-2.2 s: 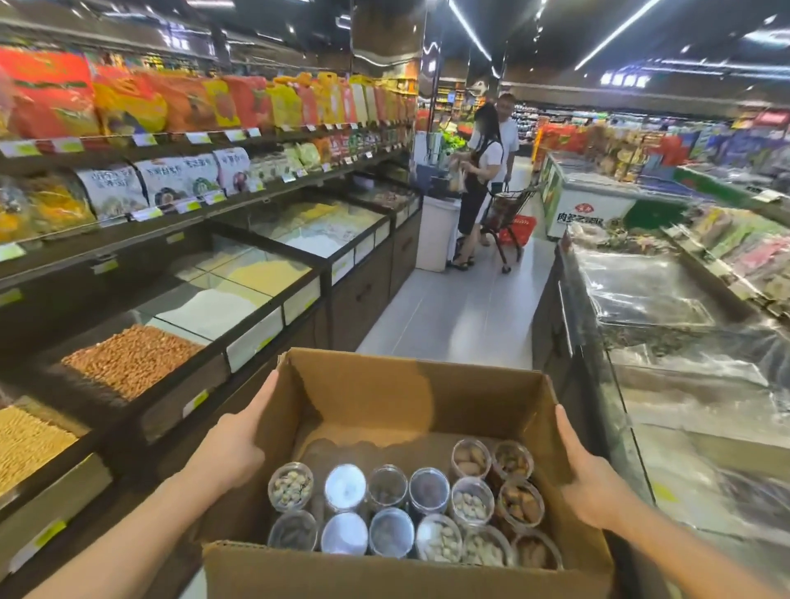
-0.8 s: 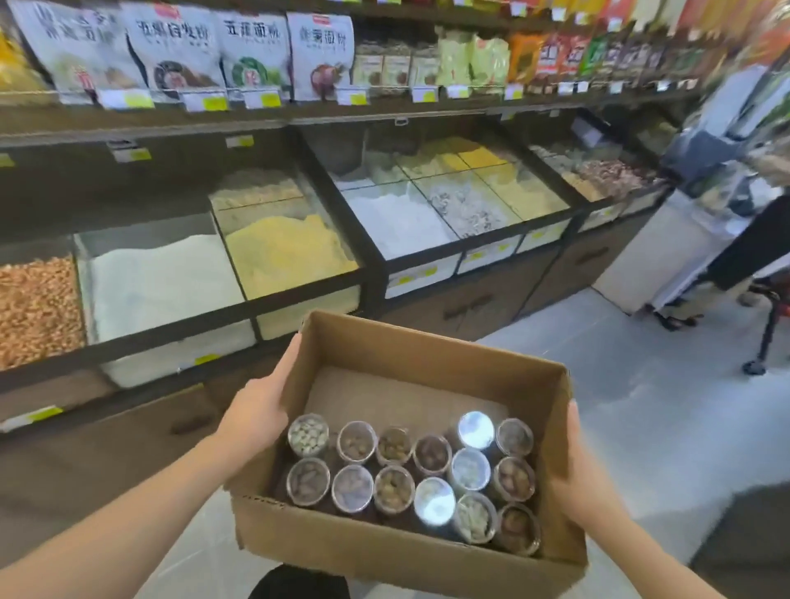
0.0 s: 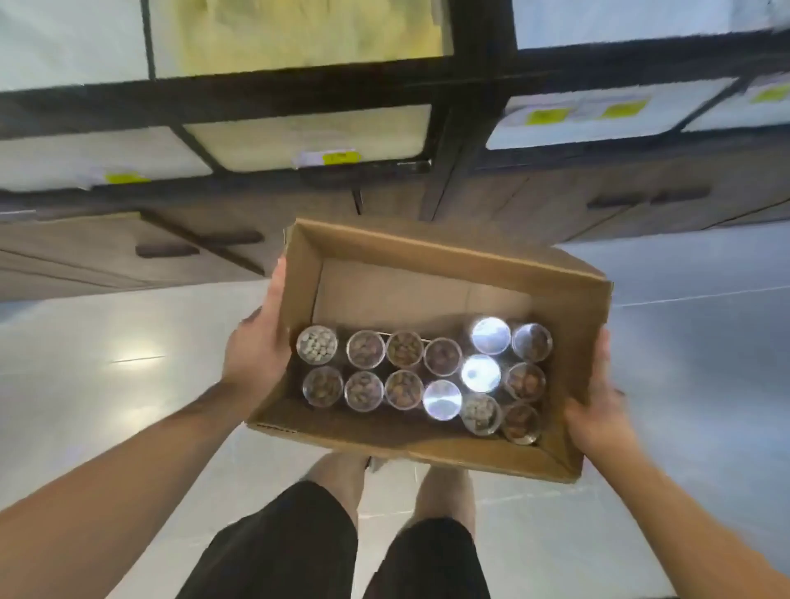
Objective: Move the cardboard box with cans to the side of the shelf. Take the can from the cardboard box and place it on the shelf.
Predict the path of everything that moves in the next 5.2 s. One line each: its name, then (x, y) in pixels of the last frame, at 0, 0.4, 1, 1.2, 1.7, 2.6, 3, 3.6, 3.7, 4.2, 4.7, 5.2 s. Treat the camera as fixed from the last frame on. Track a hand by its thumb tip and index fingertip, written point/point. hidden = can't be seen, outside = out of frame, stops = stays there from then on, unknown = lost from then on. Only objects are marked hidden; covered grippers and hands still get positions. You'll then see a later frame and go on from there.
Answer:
open cardboard box: (432, 348) (445, 334) (424, 324) (418, 324) stops
clear can of large tan nuts: (490, 335) (472, 317) (443, 317) (438, 317) (439, 315) (422, 320) (440, 317) (438, 319) (444, 318) (474, 298) (601, 260) hidden
clear can of brown nuts: (365, 348) (400, 345) (391, 339) (386, 338) (384, 338) (380, 341) (380, 341) (382, 343) (381, 343) (388, 310) (482, 255) hidden
clear can of brown nuts: (404, 350) (421, 341) (408, 336) (403, 336) (404, 338) (402, 341) (402, 341) (402, 341) (402, 341) (402, 341) (402, 341) hidden
clear can of pale seeds: (480, 373) (473, 346) (448, 337) (443, 336) (444, 338) (444, 339) (444, 339) (444, 339) (444, 339) (444, 339) (444, 339) hidden
clear can of pistachios: (317, 345) (366, 353) (367, 346) (362, 344) (361, 343) (356, 347) (356, 347) (356, 347) (356, 347) (356, 347) (356, 347) hidden
clear can of dark nuts: (443, 357) (447, 342) (427, 335) (423, 335) (424, 337) (423, 337) (422, 337) (422, 337) (422, 337) (422, 337) (422, 337) hidden
left hand: (295, 321)/(280, 255) (347, 341)/(330, 305) (347, 340)/(337, 311) (343, 340)/(332, 311) (346, 338)/(334, 308) (359, 357)/(354, 333) (367, 337)/(363, 314) (391, 351)/(385, 330) (389, 352)/(384, 330) (395, 321)/(389, 298) (489, 266)/(497, 205) unknown
right hand: (556, 382)/(607, 323) (533, 342)/(543, 295) (490, 331)/(496, 297) (482, 331)/(489, 299) (480, 334)/(487, 298) (428, 309)/(438, 305) (437, 323)/(434, 308) (441, 330)/(440, 310) (448, 332)/(447, 311) (467, 307)/(468, 280) (591, 244)/(618, 195) unknown

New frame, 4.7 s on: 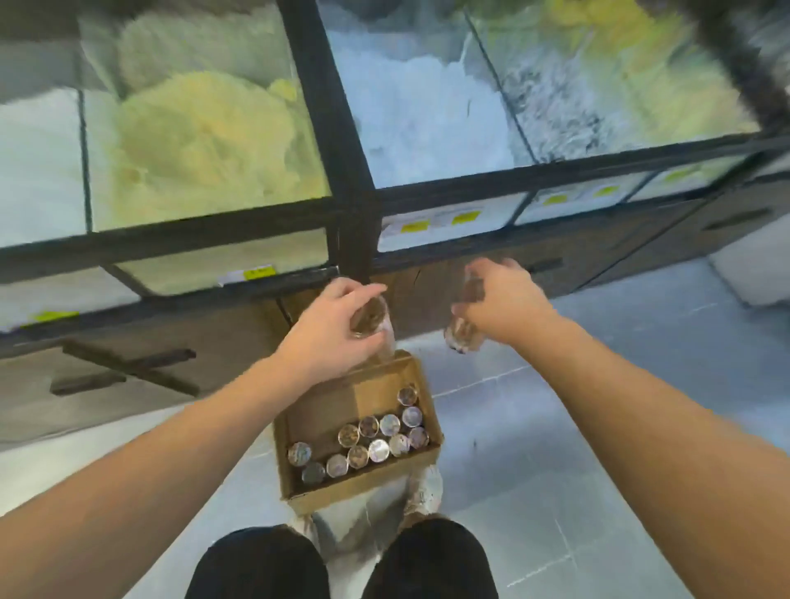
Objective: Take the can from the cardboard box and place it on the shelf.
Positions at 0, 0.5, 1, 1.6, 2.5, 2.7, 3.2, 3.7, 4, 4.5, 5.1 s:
clear can of large tan nuts: (467, 317) outside hidden hidden hidden hidden hidden hidden hidden hidden hidden
clear can of brown nuts: (372, 326) (726, 249) hidden hidden hidden hidden hidden hidden hidden hidden hidden
left hand: (383, 335)/(382, 289) outside unknown
right hand: (453, 306)/(465, 270) outside unknown

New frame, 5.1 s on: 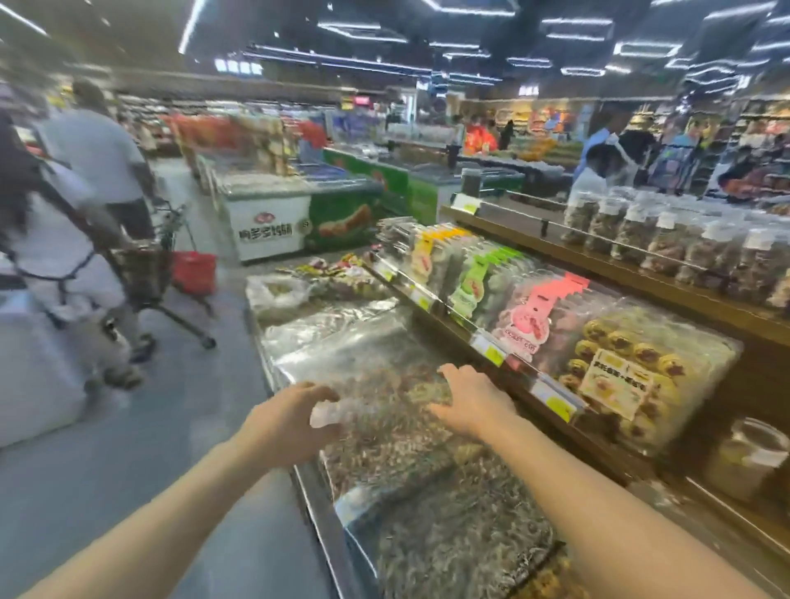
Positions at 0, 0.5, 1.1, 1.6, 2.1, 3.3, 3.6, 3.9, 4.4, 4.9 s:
left hand: (344, 425)/(340, 395) outside unknown
right hand: (428, 403)/(440, 371) (97, 467)/(130, 415) outside unknown

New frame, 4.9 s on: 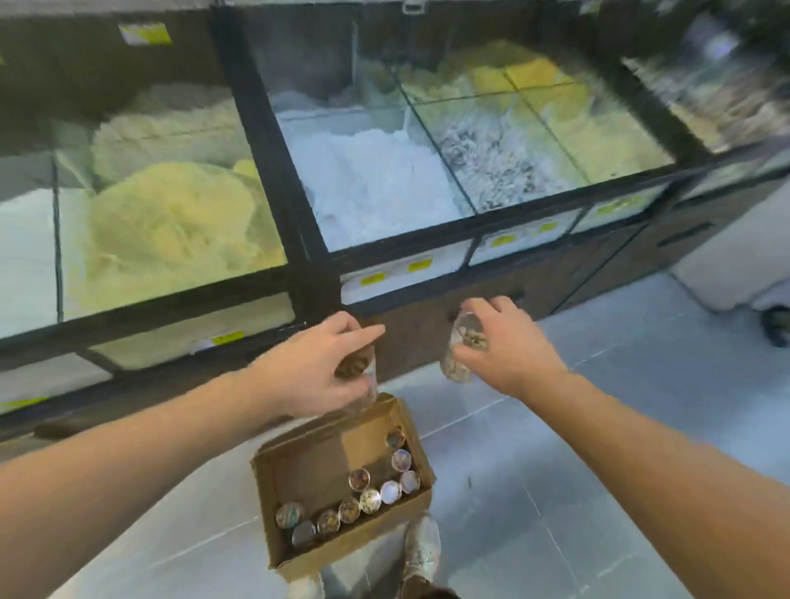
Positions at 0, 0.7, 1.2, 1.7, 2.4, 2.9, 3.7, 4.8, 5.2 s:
clear can of brown nuts: (357, 374) outside hidden hidden hidden hidden hidden hidden hidden
clear can of pale seeds: (464, 347) outside hidden hidden hidden hidden hidden hidden hidden

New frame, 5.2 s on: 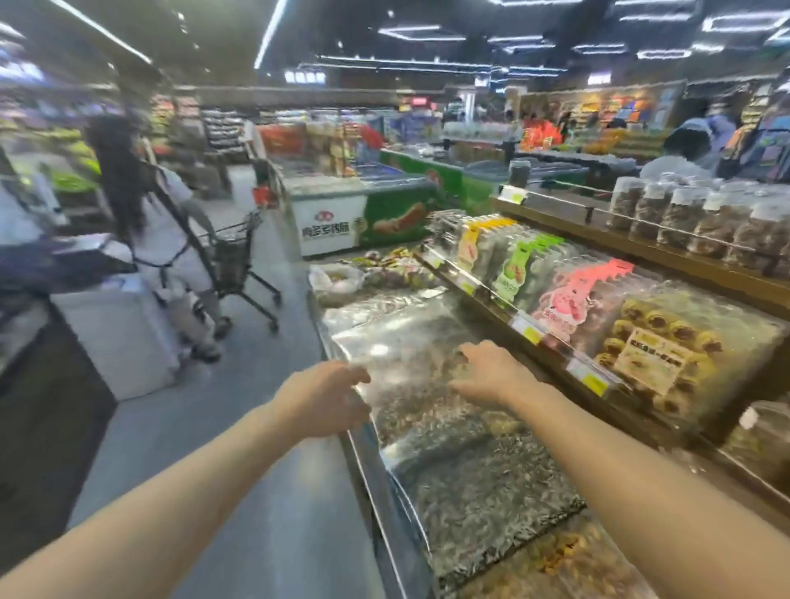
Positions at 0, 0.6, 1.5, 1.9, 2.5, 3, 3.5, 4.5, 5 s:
left hand: (373, 403)/(372, 376) outside outside outside outside outside outside outside outside
right hand: (450, 383)/(460, 355) (41, 497)/(67, 441) outside outside outside outside outside outside outside

